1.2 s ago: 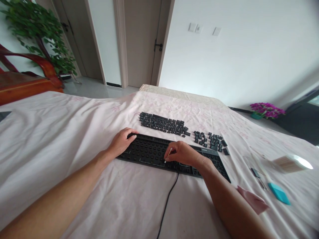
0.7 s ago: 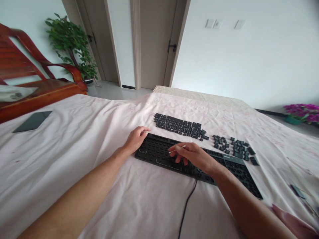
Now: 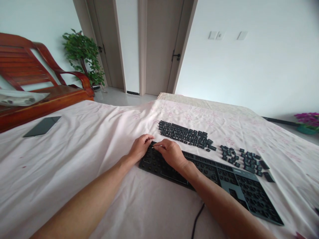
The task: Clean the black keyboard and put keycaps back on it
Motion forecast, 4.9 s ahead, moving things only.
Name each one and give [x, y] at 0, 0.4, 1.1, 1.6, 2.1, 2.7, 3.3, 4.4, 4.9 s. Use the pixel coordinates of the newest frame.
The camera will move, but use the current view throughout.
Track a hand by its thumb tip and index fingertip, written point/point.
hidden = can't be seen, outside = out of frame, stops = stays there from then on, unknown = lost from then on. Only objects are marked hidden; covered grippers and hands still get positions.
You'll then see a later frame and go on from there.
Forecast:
cotton swab: [158, 146] [157, 155] [158, 160] [157, 164] [162, 169] [178, 171] [197, 178] [213, 171] [226, 175]
right hand: [156, 147]/[153, 147] [156, 153]/[153, 156] [158, 158]/[155, 162] [157, 164]/[154, 167] [161, 168]/[158, 171] [177, 170]/[174, 174] [198, 175]/[195, 181] [212, 169]/[209, 173] [230, 170]/[221, 175]

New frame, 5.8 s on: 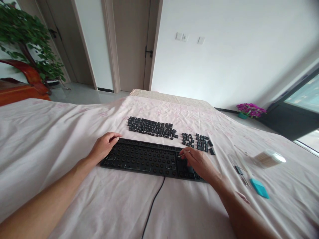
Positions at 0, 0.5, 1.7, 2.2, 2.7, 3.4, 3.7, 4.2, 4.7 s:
cotton swab: [183, 154] [189, 154] [173, 158] [173, 158] [167, 158] [165, 160] [162, 161] [164, 161] [163, 166]
right hand: [186, 150]/[182, 155] [190, 151]/[187, 156] [176, 154]/[172, 158] [173, 154]/[170, 158] [168, 157]/[165, 159] [168, 159]/[163, 162] [165, 162]/[160, 163] [169, 158]/[167, 160] [169, 164]/[168, 169]

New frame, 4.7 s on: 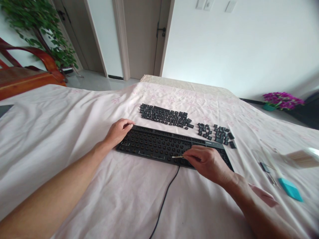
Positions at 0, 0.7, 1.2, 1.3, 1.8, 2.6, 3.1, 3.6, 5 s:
cotton swab: [179, 157] [177, 159] [174, 157] [175, 157] [170, 155] [177, 151] [176, 152] [176, 151] [180, 154]
right hand: [187, 155]/[184, 159] [186, 159]/[182, 162] [183, 158]/[178, 161] [182, 158]/[178, 160] [178, 157]/[173, 158] [184, 152]/[179, 152] [184, 153]/[178, 153] [183, 153]/[178, 154] [189, 156]/[183, 156]

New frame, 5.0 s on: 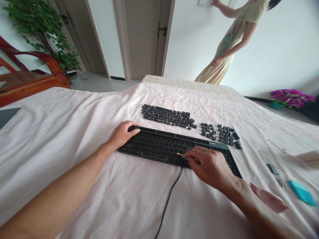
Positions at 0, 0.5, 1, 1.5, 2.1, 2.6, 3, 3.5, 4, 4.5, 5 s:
cotton swab: [183, 155] [185, 151] [184, 153] [187, 154] [181, 153] [183, 154] [183, 152] [182, 157] [190, 156] [191, 157] [197, 161]
right hand: [192, 157]/[186, 158] [193, 154]/[187, 155] [194, 155]/[187, 156] [195, 155]/[188, 157] [190, 154]/[183, 155] [190, 154]/[184, 157] [191, 150]/[184, 154] [192, 154]/[188, 160] [201, 153]/[195, 158] [201, 155]/[195, 160] [204, 159]/[199, 164]

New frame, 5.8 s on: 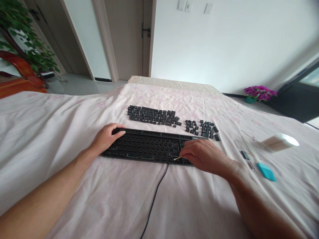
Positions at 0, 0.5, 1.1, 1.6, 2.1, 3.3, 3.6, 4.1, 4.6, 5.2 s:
cotton swab: [179, 158] [177, 157] [181, 158] [186, 162] [190, 158] [196, 160] [191, 160] [192, 159] [191, 158] [192, 162]
right hand: [186, 154]/[182, 159] [185, 154]/[180, 160] [188, 153]/[184, 159] [195, 157]/[188, 163] [198, 154]/[192, 158] [200, 158]/[195, 164] [202, 158]/[197, 163] [201, 156]/[196, 161] [199, 154]/[196, 160] [201, 158]/[200, 165]

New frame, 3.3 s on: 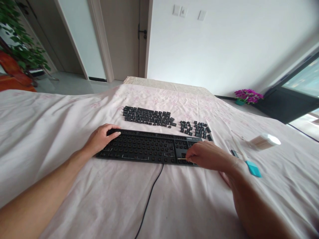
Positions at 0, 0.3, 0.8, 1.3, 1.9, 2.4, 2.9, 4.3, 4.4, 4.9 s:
cotton swab: [189, 159] [185, 159] [186, 158] [185, 157] [186, 161] [184, 162] [188, 163] [192, 138] [192, 138] [203, 146]
left hand: [119, 132]/[120, 129] [120, 132]/[120, 129] [120, 132]/[120, 129] [120, 132]/[120, 129] [120, 133]/[120, 129] [120, 132]/[120, 129] [120, 132]/[120, 129] [120, 133]/[120, 129] [120, 134]/[121, 130] [133, 137]/[133, 130]
right hand: [193, 157]/[189, 163] [195, 157]/[191, 162] [194, 155]/[189, 160] [192, 154]/[190, 159] [194, 157]/[193, 164] [194, 159]/[191, 165] [197, 159]/[197, 167] [186, 143]/[181, 146] [191, 137]/[185, 142] [207, 142]/[200, 146]

